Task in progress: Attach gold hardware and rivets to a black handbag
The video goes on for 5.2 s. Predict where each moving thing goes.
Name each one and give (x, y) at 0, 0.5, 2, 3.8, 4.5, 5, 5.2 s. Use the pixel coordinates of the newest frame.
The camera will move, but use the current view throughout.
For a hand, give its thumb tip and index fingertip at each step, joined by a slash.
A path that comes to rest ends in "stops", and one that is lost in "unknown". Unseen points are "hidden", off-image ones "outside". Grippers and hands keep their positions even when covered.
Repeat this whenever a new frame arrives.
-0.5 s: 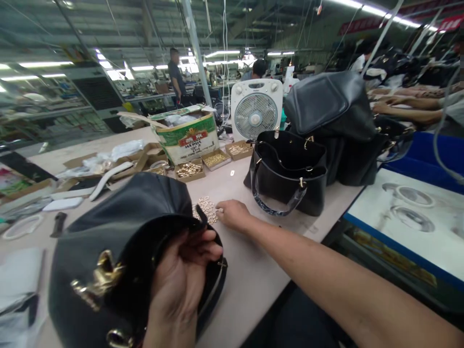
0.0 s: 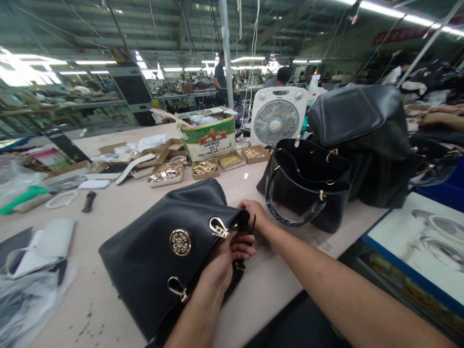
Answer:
black handbag with round gold emblem: (173, 251) (178, 255) hidden (179, 260) stops
small gold ring: hidden (269, 223) (258, 221) (258, 222) (259, 227) hidden hidden
right hand: (238, 212)/(241, 214) (267, 225)/(269, 223) (257, 220)/(257, 214) (258, 222)/(258, 221) (260, 227)/(257, 225) (265, 226)/(263, 220) (264, 227)/(262, 221)

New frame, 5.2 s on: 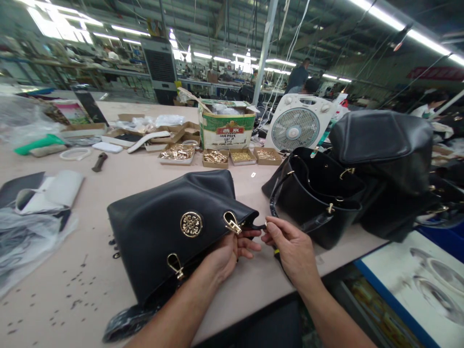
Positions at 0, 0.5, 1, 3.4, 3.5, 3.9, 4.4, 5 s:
black handbag with round gold emblem: (180, 234) (181, 234) (182, 235) (191, 233) (190, 231) (178, 223) (170, 291) hidden
left hand: (240, 222)/(252, 227) (240, 224)/(254, 227) (242, 222)/(252, 228) (251, 224)/(256, 243) (251, 223)/(256, 241) (238, 243)/(247, 235) (184, 174)/(200, 173) unknown
right hand: (267, 223)/(264, 218) (265, 228)/(264, 217) (259, 233)/(255, 223) (257, 236)/(257, 230) (256, 234)/(255, 228) (243, 215)/(243, 212) unknown

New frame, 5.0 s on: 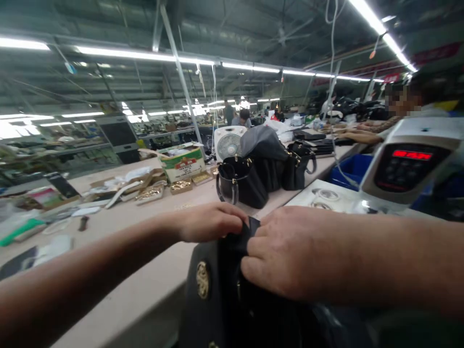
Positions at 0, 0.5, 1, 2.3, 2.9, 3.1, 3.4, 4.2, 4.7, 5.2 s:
black handbag with round gold emblem: (228, 290) (281, 342) (265, 304) (269, 297) (269, 298) (269, 296) (270, 295) (270, 290) stops
left hand: (240, 232)/(248, 242) (336, 291)/(337, 296) (301, 302)/(299, 285) (296, 269)/(297, 275) (295, 268)/(296, 273) (295, 266)/(296, 272) (295, 266)/(297, 272) (295, 261)/(300, 263) (292, 264)/(299, 268) (291, 264)/(299, 268)
right hand: (264, 269)/(264, 275) (341, 311)/(332, 308) (309, 285)/(305, 284) (306, 269)/(300, 267) (307, 263)/(297, 263) (307, 264)/(298, 260) (310, 264)/(303, 265) (299, 262)/(300, 265) (303, 271)/(301, 269) (301, 271)/(299, 270)

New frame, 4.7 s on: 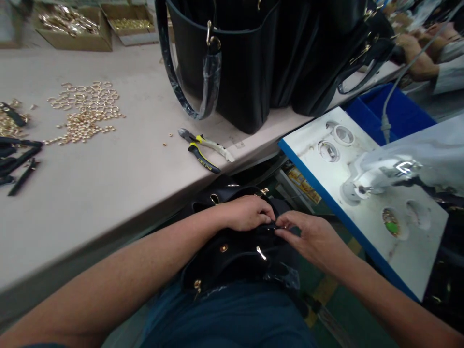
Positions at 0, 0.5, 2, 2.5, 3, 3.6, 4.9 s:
black handbag with round gold emblem: (236, 242) (236, 243) hidden hidden (243, 203) (237, 247) (237, 240)

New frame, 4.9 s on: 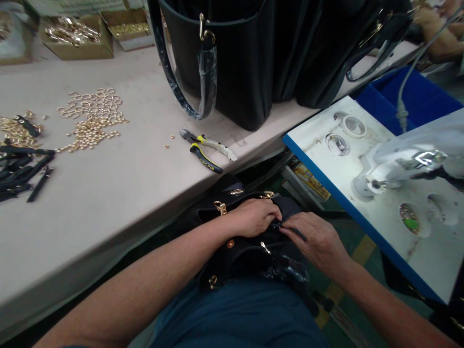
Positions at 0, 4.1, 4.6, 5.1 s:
right hand: (284, 229)/(283, 229) (161, 139)/(162, 144) (161, 141)/(163, 146) (235, 201)/(234, 208)

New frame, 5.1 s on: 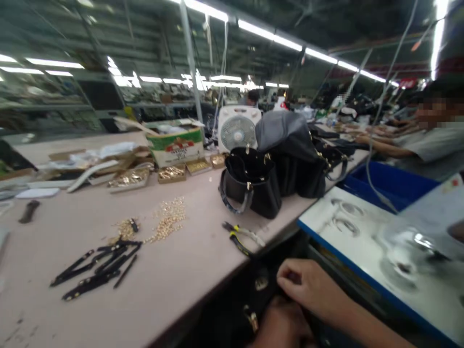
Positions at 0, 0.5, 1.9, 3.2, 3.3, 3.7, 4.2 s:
right hand: (279, 282)/(278, 289) (339, 344)/outside (331, 341)/outside (335, 345)/outside outside outside outside

